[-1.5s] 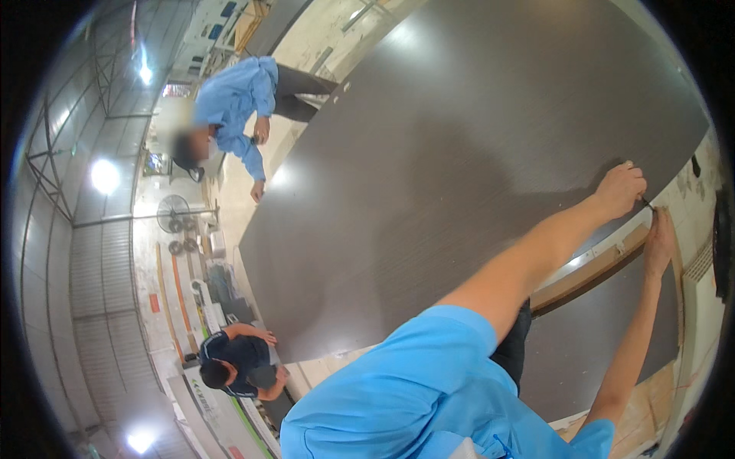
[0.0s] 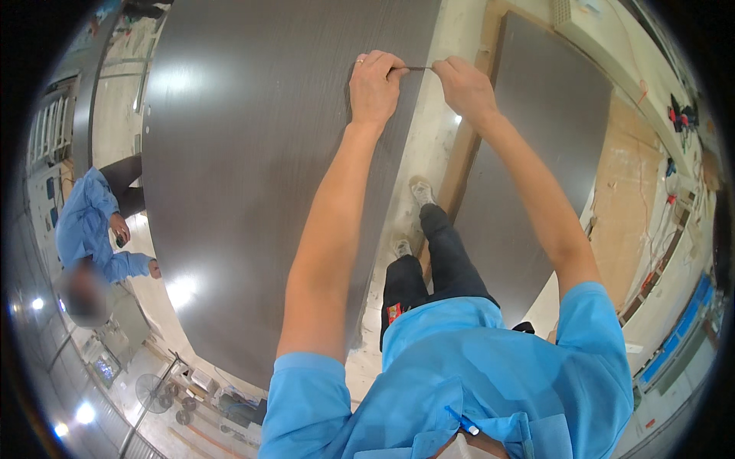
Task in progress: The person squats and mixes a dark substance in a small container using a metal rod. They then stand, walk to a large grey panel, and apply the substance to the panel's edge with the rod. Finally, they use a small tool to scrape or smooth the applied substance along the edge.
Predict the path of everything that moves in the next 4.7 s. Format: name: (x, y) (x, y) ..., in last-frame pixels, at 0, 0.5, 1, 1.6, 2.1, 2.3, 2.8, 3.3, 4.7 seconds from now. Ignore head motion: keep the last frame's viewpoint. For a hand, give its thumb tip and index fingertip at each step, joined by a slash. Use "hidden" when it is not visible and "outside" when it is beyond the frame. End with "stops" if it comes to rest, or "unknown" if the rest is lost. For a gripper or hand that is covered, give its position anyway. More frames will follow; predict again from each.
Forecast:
small dark metal scraper blade: (415, 69) (381, 204) (355, 304) (360, 280) (345, 339) (340, 356) (350, 329) (338, 367) (361, 379)
left hand: (402, 68)/(401, 69) (368, 210)/(365, 210) (343, 310)/(341, 309) (349, 281)/(346, 281) (337, 341)/(334, 341) (333, 359)/(331, 359) (340, 332)/(339, 331) (331, 368)/(329, 369) (335, 380)/(329, 375)
right hand: (444, 75)/(436, 67) (407, 207)/(399, 200) (376, 304)/(368, 299) (382, 281)/(375, 277) (362, 340)/(357, 337) (357, 357)/(351, 354) (368, 328)/(362, 326) (353, 367)/(347, 366) (368, 384)/(368, 378)

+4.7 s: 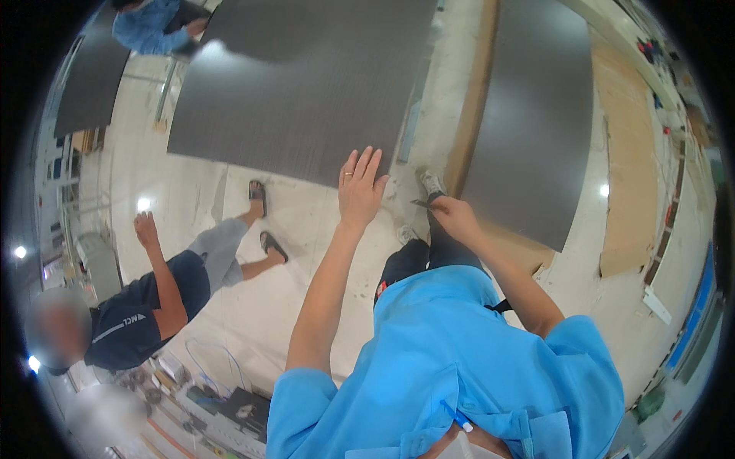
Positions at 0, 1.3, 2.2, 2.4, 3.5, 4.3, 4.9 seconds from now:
small dark metal scraper blade: (423, 204) (550, 75) hidden hidden hidden hidden hidden
left hand: (384, 177)/(378, 153) (477, 5)/outside unknown
right hand: (436, 211)/(434, 205) (548, 77)/(548, 85) unknown

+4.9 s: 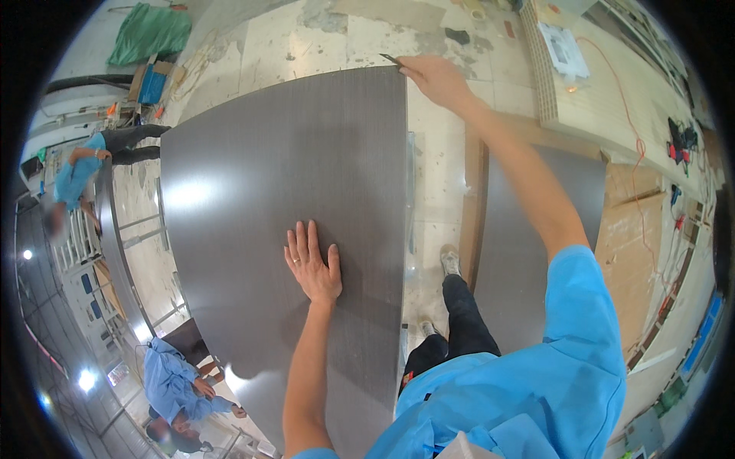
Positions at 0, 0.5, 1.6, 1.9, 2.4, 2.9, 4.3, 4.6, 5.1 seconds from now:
small dark metal scraper blade: (393, 60) (392, 63) (401, 76) (397, 133) (389, 235) (382, 316) hidden (391, 223) (389, 316)
right hand: (404, 69)/(397, 60) (408, 69)/(395, 60) (405, 88)/(398, 75) (412, 254)/(393, 242) (411, 279)/(388, 274) (402, 313)/(386, 307) (408, 336)/(389, 332) (408, 232)/(395, 218) (402, 320)/(386, 315)

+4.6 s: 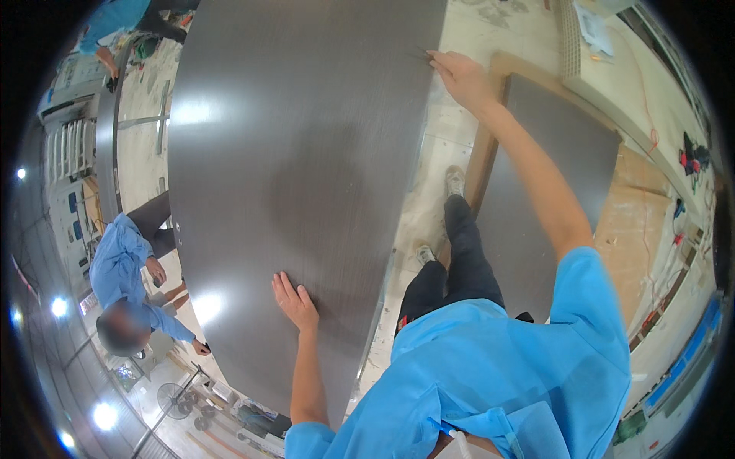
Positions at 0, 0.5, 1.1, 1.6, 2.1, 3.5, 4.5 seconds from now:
small dark metal scraper blade: (425, 54) (399, 169) (382, 250) hidden hidden (375, 264) (357, 341)
right hand: (440, 67)/(430, 50) (413, 180)/(396, 164) (394, 251)/(377, 243) (382, 310)/(362, 306) (376, 322)/(362, 318) (385, 279)/(373, 268) (363, 349)/(355, 341)

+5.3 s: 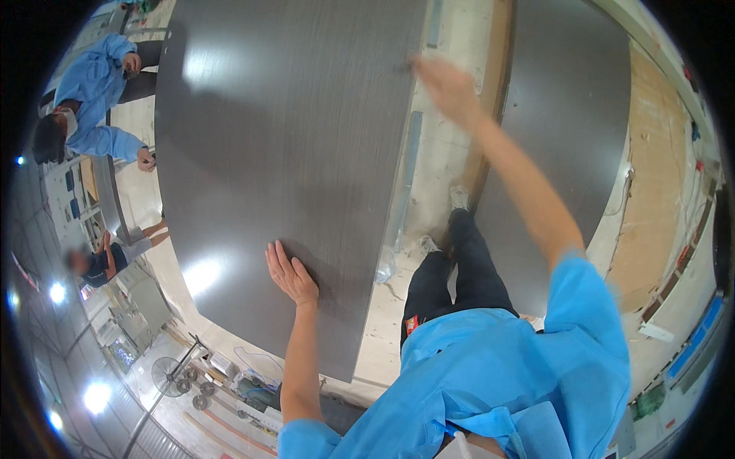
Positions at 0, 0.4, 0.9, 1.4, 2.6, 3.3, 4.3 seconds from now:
small dark metal scraper blade: (409, 64) hidden hidden hidden (376, 236) (369, 281) hidden
left hand: (294, 259)/(277, 243) (294, 256)/(277, 239) (305, 266)/(291, 248) (306, 310)/(293, 296) (303, 314)/(290, 299) (302, 336)/(290, 324) (302, 336)/(290, 325)
right hand: (416, 72)/(405, 56) (398, 207)/(377, 193) (385, 261)/(372, 248) (379, 289)/(364, 283) (379, 237)/(372, 228) (374, 293)/(364, 283) (363, 342)/(351, 337)

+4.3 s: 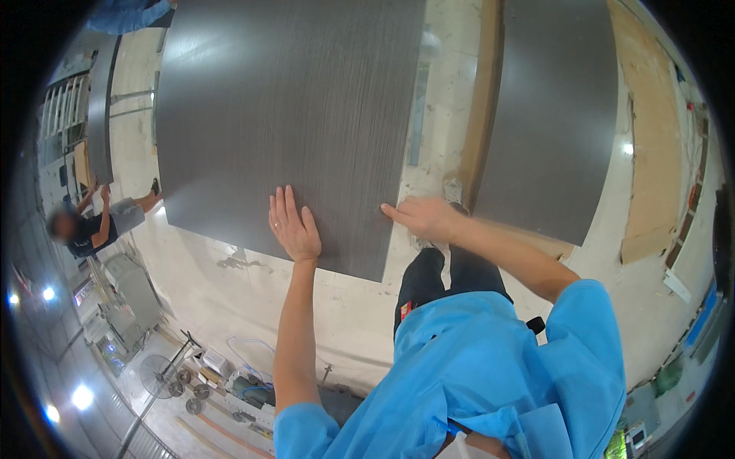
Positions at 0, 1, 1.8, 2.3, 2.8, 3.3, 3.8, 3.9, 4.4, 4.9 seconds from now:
small dark metal scraper blade: hidden hidden (408, 64) (375, 275) (368, 298) (383, 277) (397, 255) (394, 252) stops
left hand: (305, 207)/(288, 186) (305, 194)/(287, 173) (302, 200)/(285, 179) (302, 196)/(286, 176) (305, 190)/(286, 170) (379, 258)/(376, 242) (386, 262)/(390, 260) (383, 257)/(387, 255) stops
right hand: (399, 200)/(382, 187) (391, 256)/(378, 247) (414, 77)/(409, 63) (389, 265)/(374, 260) (384, 282)/(370, 279) (430, 296)/(431, 291) (400, 252)/(401, 251) (398, 249)/(400, 249) (393, 251)/(395, 252) (396, 248)/(400, 248)

